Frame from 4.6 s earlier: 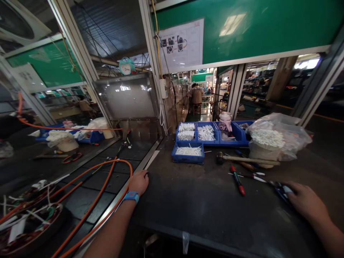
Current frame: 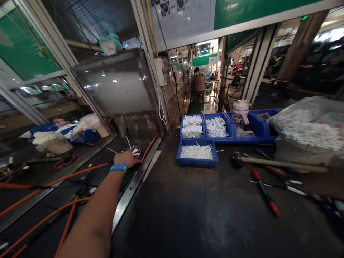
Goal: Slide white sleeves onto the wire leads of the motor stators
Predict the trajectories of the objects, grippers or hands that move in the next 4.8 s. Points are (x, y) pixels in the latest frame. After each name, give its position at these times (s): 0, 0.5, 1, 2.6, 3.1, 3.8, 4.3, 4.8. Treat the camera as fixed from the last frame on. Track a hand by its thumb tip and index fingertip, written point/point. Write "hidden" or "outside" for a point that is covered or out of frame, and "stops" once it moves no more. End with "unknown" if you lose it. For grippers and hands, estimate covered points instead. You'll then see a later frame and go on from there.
motor stator with orange cable: (133, 154) (141, 172) (198, 188) (229, 218) (219, 188) (226, 196) (221, 226) (230, 228)
left hand: (139, 161)/(133, 155) (143, 175)/(140, 167) (148, 185)/(151, 176) outside unknown

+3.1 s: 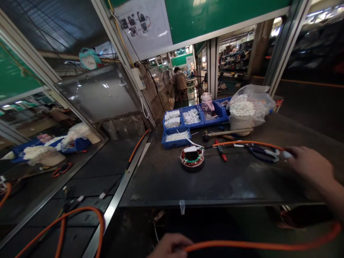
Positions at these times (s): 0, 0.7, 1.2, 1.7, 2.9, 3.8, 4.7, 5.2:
motor stator with orange cable: (192, 157) (192, 156) (188, 171) (189, 167) (189, 171) stops
right hand: (284, 158)/(280, 152) (211, 156)/(210, 155) (205, 175)/(208, 175) (253, 117)/(252, 112) (234, 220)/(228, 214) (203, 181)/(206, 175) (208, 182)/(211, 191) (199, 164)/(196, 164)

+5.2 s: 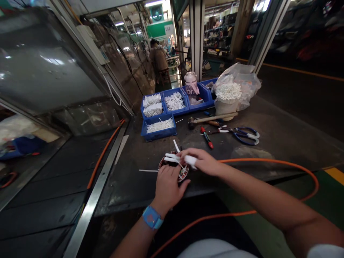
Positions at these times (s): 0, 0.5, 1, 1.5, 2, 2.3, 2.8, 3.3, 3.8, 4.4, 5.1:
left hand: (186, 179)/(181, 168) (176, 181)/(174, 174) (176, 183)/(172, 173) (171, 169)/(174, 169) (178, 170)/(178, 167) (177, 168)/(173, 171) (173, 181)/(170, 170) (177, 178)/(175, 165) (160, 178)/(166, 173) (175, 180)/(172, 174) (177, 180)/(173, 172)
right hand: (187, 159)/(183, 159) (250, 146)/(245, 137) (196, 138)/(191, 132) (179, 176)/(174, 153) (178, 175)/(173, 155) (179, 177)/(174, 156) (180, 176)/(174, 156) (181, 172)/(175, 154) (179, 173)/(175, 168) (185, 164)/(183, 165) (181, 171)/(175, 173)

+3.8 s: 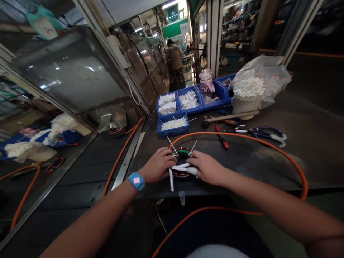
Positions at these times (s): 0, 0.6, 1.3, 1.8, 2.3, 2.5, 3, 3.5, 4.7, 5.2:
motor stator with orange cable: (182, 162) (187, 162) (187, 162) (188, 155) (187, 154) (188, 155) stops
white insulating sleeve: hidden hidden hidden hidden (192, 101) (201, 123) (196, 179) (191, 172) (197, 161) hidden
left hand: (173, 171)/(179, 167) (187, 175)/(185, 169) (189, 176)/(185, 168) (187, 170)/(189, 160) (186, 167)/(187, 159) (188, 168)/(188, 160) (193, 171)/(191, 155) (188, 172)/(192, 155) (195, 162)/(194, 151) (191, 164)/(196, 160)
right hand: (191, 168)/(187, 164) (197, 161)/(195, 161) (194, 167)/(188, 168) (198, 112)/(194, 110) (192, 101)/(190, 99) (204, 121)/(204, 115) (212, 194)/(203, 189) (194, 177)/(190, 173) (203, 163)/(204, 159) (203, 162)/(196, 161)

